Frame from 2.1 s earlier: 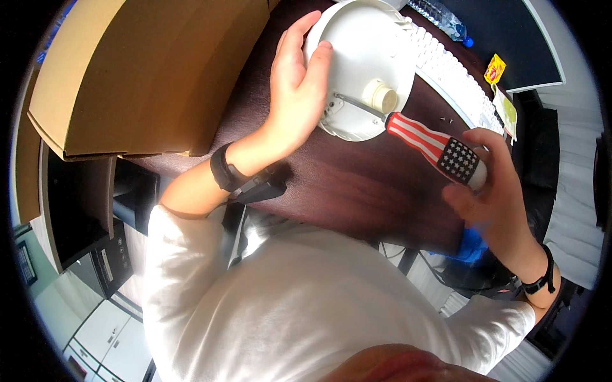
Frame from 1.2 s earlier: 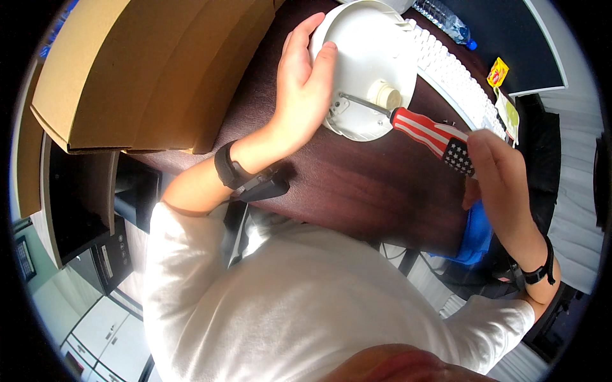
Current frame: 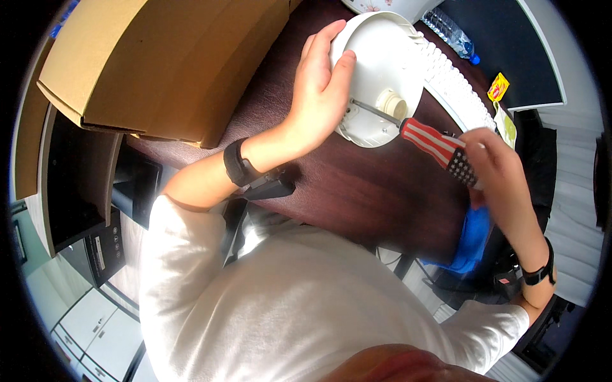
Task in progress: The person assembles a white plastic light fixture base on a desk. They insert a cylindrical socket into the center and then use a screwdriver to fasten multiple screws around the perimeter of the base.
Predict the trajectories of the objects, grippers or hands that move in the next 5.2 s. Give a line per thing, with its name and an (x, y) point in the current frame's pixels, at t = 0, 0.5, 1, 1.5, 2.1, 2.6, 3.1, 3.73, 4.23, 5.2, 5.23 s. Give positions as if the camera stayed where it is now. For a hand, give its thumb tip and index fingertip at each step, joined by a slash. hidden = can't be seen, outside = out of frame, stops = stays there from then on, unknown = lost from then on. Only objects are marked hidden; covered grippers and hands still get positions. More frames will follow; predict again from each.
American flag screwdriver: (427, 139) (426, 140) (427, 135) (424, 138) (422, 131) (421, 148) (418, 157) (454, 164) (439, 159) (442, 123) (438, 122)
small metal screw: (352, 100) (352, 102) (353, 101) (352, 104) (351, 100) (355, 104) (356, 108) (394, 122) (392, 131) (390, 55) (386, 57)
left hand: (348, 54)/(342, 28) (348, 57)/(342, 28) (348, 57)/(341, 30) (348, 57)/(340, 30) (343, 55)/(334, 29) (360, 66)/(362, 52) (366, 66)/(368, 55) (353, 58)/(358, 55) (351, 55)/(356, 56) (363, 69)/(363, 35) (368, 72)/(370, 37)
right hand: (456, 160)/(462, 156) (463, 153)/(465, 159) (465, 161)/(468, 164) (467, 154)/(467, 149) (457, 173)/(467, 139) (443, 186)/(453, 148) (436, 192)/(447, 169) (473, 195)/(483, 175) (456, 180)/(463, 166) (458, 155)/(454, 139) (455, 153)/(450, 137)

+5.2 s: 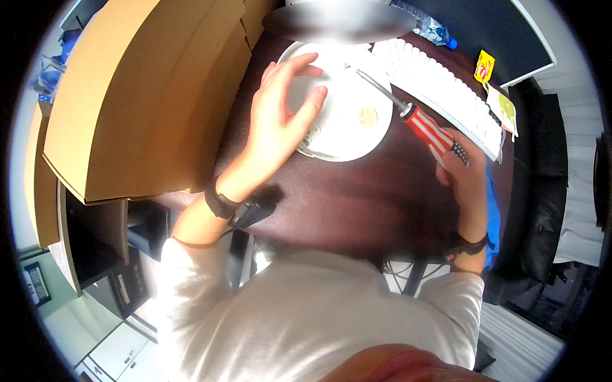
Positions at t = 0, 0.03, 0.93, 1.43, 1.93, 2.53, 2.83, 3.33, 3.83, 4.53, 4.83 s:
American flag screwdriver: (418, 121) (413, 122) (410, 153) (422, 145) (424, 136) (407, 126) (405, 125) (406, 126) (409, 123) (405, 129) (399, 125)
small metal screw: (348, 66) (346, 69) (349, 137) (366, 143) (345, 123) (318, 95) (317, 92) (322, 89) (320, 86) (324, 93) (324, 89)
left hand: (317, 90)/(309, 56) (323, 92)/(315, 57) (317, 91)/(318, 83) (318, 94)/(322, 89) (328, 101)/(330, 96) (304, 77)/(338, 93) (306, 77)/(339, 92) (309, 80)/(328, 79) (311, 85)/(328, 79) (321, 93)/(330, 89) (320, 91)/(329, 86)
right hand: (440, 152)/(435, 135) (437, 150)/(430, 134) (433, 170)/(435, 149) (449, 156)/(452, 138) (456, 155)/(451, 131) (440, 153)/(434, 126) (438, 153)/(433, 127) (440, 156)/(437, 126) (445, 157)/(441, 125) (433, 164)/(438, 127) (423, 163)/(424, 126)

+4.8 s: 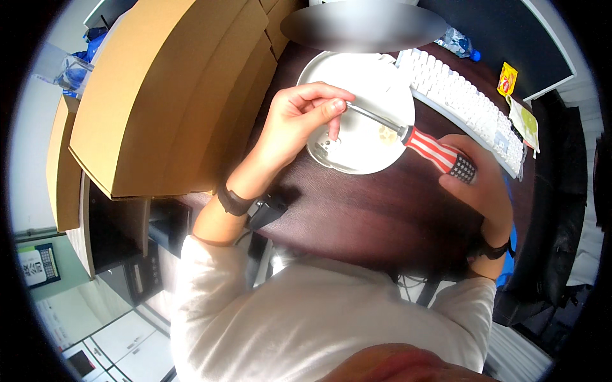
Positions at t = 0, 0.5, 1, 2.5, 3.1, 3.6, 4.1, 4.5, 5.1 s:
round white light fixture base: (356, 112) (356, 112) (354, 110) (362, 88) (363, 90) (368, 93) (367, 90) (365, 93) (361, 97)
American flag screwdriver: (419, 141) (419, 149) (400, 177) (385, 172) (385, 175) (385, 178) (386, 177) (385, 176) (386, 170)
small metal screw: (346, 103) (364, 93) (351, 138) (341, 122) (341, 128) (341, 129) (346, 129) (346, 129) (347, 120)
left hand: (342, 105)/(351, 100) (343, 114)/(345, 84) (324, 93)/(308, 74) (321, 93)/(305, 64) (325, 110)/(309, 77) (324, 105)/(317, 85) (320, 108)/(312, 87) (322, 105)/(314, 83) (331, 113)/(321, 86)
right hand: (441, 181)/(444, 143) (430, 188)/(434, 160) (414, 207)/(416, 183) (394, 203)/(400, 182) (396, 206)/(403, 185) (396, 207)/(404, 187) (396, 207)/(404, 189) (396, 205)/(402, 188) (397, 201)/(394, 191)

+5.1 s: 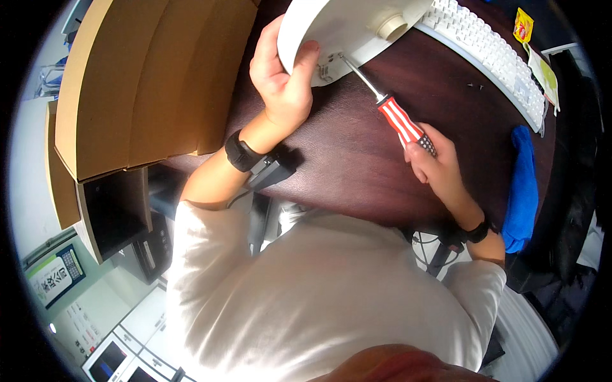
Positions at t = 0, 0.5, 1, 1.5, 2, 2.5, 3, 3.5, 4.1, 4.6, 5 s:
round white light fixture base: (349, 24) (350, 18) (352, 15) (352, 18) (338, 21) (339, 18) stops
American flag screwdriver: (392, 111) (393, 103) (391, 106) (394, 104) (386, 102) (392, 98) stops
small metal screw: (341, 56) (340, 55) (340, 53) (342, 52) (335, 50) stops
right hand: (407, 147)/(403, 135) (435, 128)/(417, 138) (428, 141)/(418, 150) (433, 133)/(420, 137) (428, 133)/(415, 135) (429, 136)/(421, 130) (423, 141)/(422, 125) (421, 140)/(421, 127) (426, 137)/(418, 126) stops

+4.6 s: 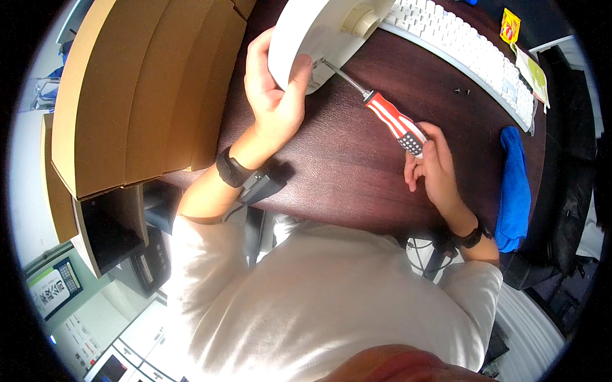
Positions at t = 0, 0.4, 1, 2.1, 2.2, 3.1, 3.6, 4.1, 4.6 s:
right hand: (420, 142)/(411, 139) (417, 144)/(408, 138) (403, 153)/(413, 137) (419, 143)/(408, 154) (415, 145)/(409, 148) (409, 150)/(413, 136) (409, 148)/(411, 136) (405, 155)/(410, 134) (401, 158)/(410, 143)

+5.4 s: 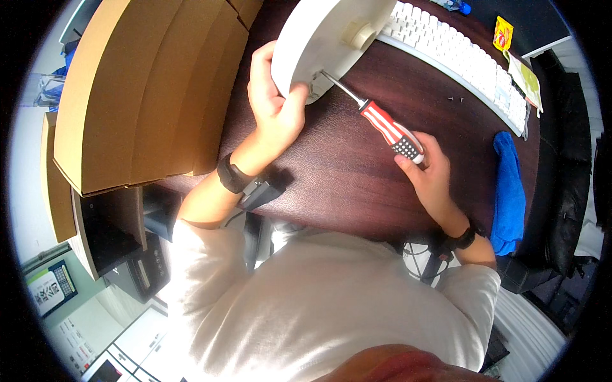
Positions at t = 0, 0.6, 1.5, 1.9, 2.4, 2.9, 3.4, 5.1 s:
round white light fixture base: (328, 37) (335, 37) (336, 38) (334, 37) (337, 48) (344, 54) (343, 52) (348, 48)
American flag screwdriver: (375, 115) (376, 118) (373, 120) (378, 120) (402, 133) (400, 147) (388, 145) (380, 137)
small metal screw: (321, 72) (324, 73) (322, 74) (322, 77) (343, 90) (345, 99) (336, 91) (330, 85)
left hand: (302, 85)/(285, 45) (301, 82)/(292, 46) (302, 83)/(293, 47) (293, 82)/(274, 47) (298, 71)/(286, 49) (301, 67)/(294, 50) (305, 76)/(290, 52) (308, 77)/(292, 54)
right hand: (396, 158)/(408, 136) (392, 162)/(409, 140) (396, 160)/(404, 152) (400, 155)/(408, 144) (419, 171)/(437, 147) (415, 192)/(436, 166) (403, 185)/(420, 177) (400, 168)/(400, 178)

